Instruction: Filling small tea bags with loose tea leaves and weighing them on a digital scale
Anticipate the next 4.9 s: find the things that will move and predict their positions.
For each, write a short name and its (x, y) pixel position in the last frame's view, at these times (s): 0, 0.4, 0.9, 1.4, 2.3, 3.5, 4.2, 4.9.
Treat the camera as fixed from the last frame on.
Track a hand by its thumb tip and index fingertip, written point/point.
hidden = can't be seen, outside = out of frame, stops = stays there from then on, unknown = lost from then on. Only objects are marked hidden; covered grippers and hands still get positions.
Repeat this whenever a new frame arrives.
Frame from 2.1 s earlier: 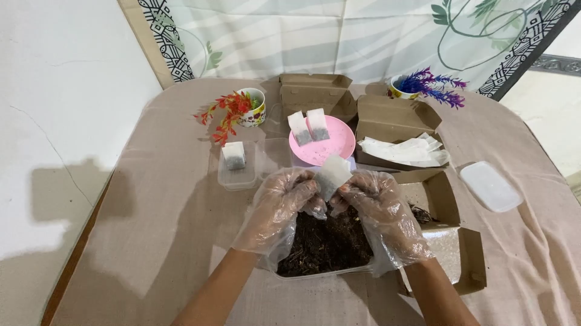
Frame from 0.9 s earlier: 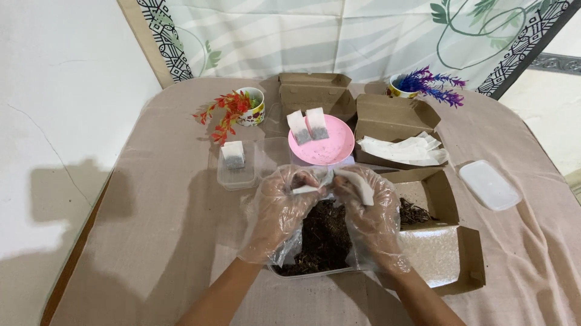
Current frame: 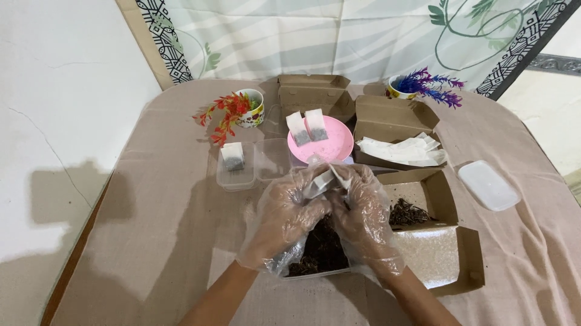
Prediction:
filled white tea bag: (325, 181) (320, 176) (322, 182) (323, 185) (339, 191) (338, 130) stops
filled white tea bag: (298, 129) (298, 129) (298, 129) (298, 129) (298, 129) (298, 129) (293, 130) (308, 192)
left hand: (330, 179)/(319, 170) (330, 177)/(323, 172) (322, 168)/(315, 185) (318, 170)/(316, 181) (335, 200)/(314, 221) (306, 181)/(307, 189) (306, 189)/(308, 198) (311, 177)/(305, 173)
right hand: (335, 185)/(333, 172) (331, 189)/(327, 189) (350, 199)/(337, 202) (318, 207)/(330, 187) (346, 198)/(342, 187) (341, 120)/(338, 113) (298, 114)/(297, 123) (320, 174)/(311, 167)

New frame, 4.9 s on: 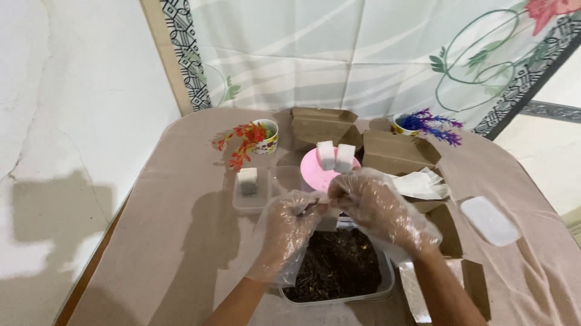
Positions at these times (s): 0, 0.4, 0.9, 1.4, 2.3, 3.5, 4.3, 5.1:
filled white tea bag: (327, 216) (335, 210) (342, 222) (349, 228) (348, 221) (353, 227) (347, 229) (348, 224)
left hand: (326, 202)/(319, 198) (333, 197)/(328, 201) (329, 211)/(335, 202) (318, 230)/(327, 206) (347, 206)/(341, 212) (340, 216)/(322, 231) (354, 218)/(344, 207) (344, 205)/(334, 207)
right hand: (334, 200)/(325, 193) (326, 225)/(327, 213) (334, 209)/(342, 213) (340, 205)/(338, 209) (333, 213)/(337, 202) (339, 213)/(336, 212) (331, 217)/(334, 207) (348, 203)/(346, 194)

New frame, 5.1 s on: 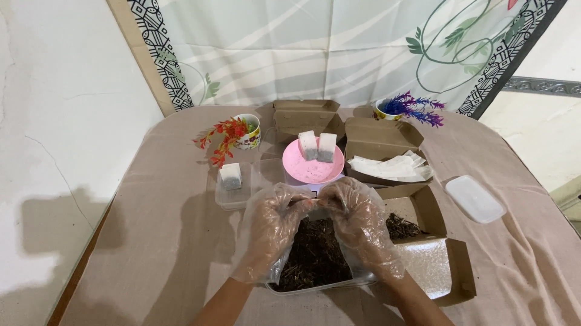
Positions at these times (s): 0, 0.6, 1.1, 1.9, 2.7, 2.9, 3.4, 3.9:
filled white tea bag: (317, 208) (314, 208) (267, 186) hidden hidden hidden hidden (230, 181)
filled white tea bag: (308, 146) (308, 146) (308, 146) (308, 146) (307, 146) (306, 145) (302, 182) (308, 196)
left hand: (318, 191)/(309, 193) (318, 216)/(320, 219) (241, 171)/(251, 178) (191, 151)/(201, 168) (234, 163)/(232, 177) (240, 163)/(242, 178) (301, 193)/(283, 169) (307, 190)/(303, 195)
right hand: (328, 190)/(325, 182) (332, 195)/(331, 192) (266, 177)/(266, 184) (234, 167)/(236, 147) (308, 144)/(308, 136) (311, 135)/(312, 134) (313, 169)/(311, 168) (306, 214)/(307, 201)

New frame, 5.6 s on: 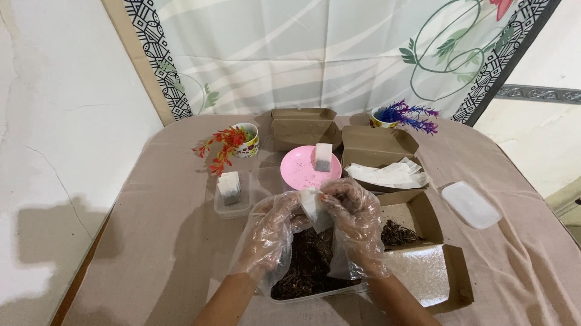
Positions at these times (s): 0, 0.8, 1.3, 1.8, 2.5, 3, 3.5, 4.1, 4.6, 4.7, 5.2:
filled white tea bag: (313, 208) (322, 210) (316, 214) (322, 211) (323, 214) (317, 212) (321, 217) (323, 212) (317, 214) (317, 218) (318, 213)
left hand: (290, 202)/(302, 198) (287, 201)/(306, 195) (306, 202)/(306, 206) (307, 202)/(315, 201) (301, 209)/(295, 214) (312, 209)/(311, 201) (298, 207)/(306, 200) (313, 216)/(312, 202) (313, 210)/(310, 207) (312, 208)/(309, 209) (329, 207)/(320, 207)
right hand: (321, 196)/(322, 195) (320, 197)/(325, 195) (314, 204)/(316, 208) (312, 203)/(311, 195) (320, 200)/(318, 204) (336, 211)/(326, 207) (322, 205)/(318, 202) (318, 206)/(317, 198) (323, 206)/(316, 204) (325, 208)/(315, 204) (327, 201)/(321, 199)

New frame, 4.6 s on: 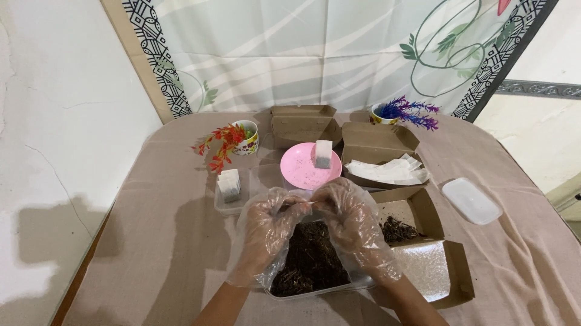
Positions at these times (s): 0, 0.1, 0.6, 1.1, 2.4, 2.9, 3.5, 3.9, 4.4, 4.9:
filled white tea bag: (310, 208) (311, 213) (313, 208) (320, 192) hidden hidden hidden hidden hidden hidden
left hand: (310, 206)/(308, 204) (310, 204)/(307, 205) (327, 203)/(318, 203) (298, 200)/(296, 203) (204, 157)/(209, 176) (258, 184)/(255, 170) (265, 186)/(269, 182) (263, 186)/(269, 182) (266, 187)/(271, 185) (266, 186)/(274, 180)
right hand: (321, 202)/(314, 200) (323, 204)/(313, 201) (325, 198)/(319, 196) (327, 187)/(330, 192) (240, 168)/(237, 166) (350, 173)/(343, 176) (376, 168)/(372, 170) (378, 166)/(374, 169) (373, 176)/(373, 176) (394, 132)/(392, 136)

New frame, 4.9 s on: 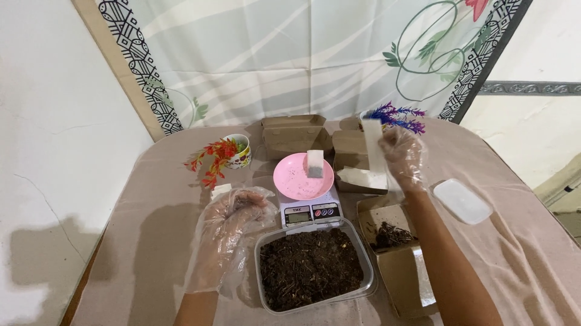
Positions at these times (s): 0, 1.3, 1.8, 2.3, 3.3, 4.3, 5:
empty white tea bag sleeve: (374, 149) (305, 192) (296, 237) (283, 225) (298, 208) (294, 210) (301, 216)
left hand: (256, 205)/(264, 199) (281, 210)/(293, 213) (287, 216)/(289, 205) (283, 213)/(279, 210) (262, 214)/(282, 198) (303, 207)/(301, 207) (304, 209)/(303, 215)
right hand: (381, 141)/(380, 145) (308, 201)/(317, 204) (308, 221)/(297, 213) (301, 232)/(295, 238) (306, 212)/(308, 210) (304, 217)/(313, 199) (298, 221)/(302, 217)

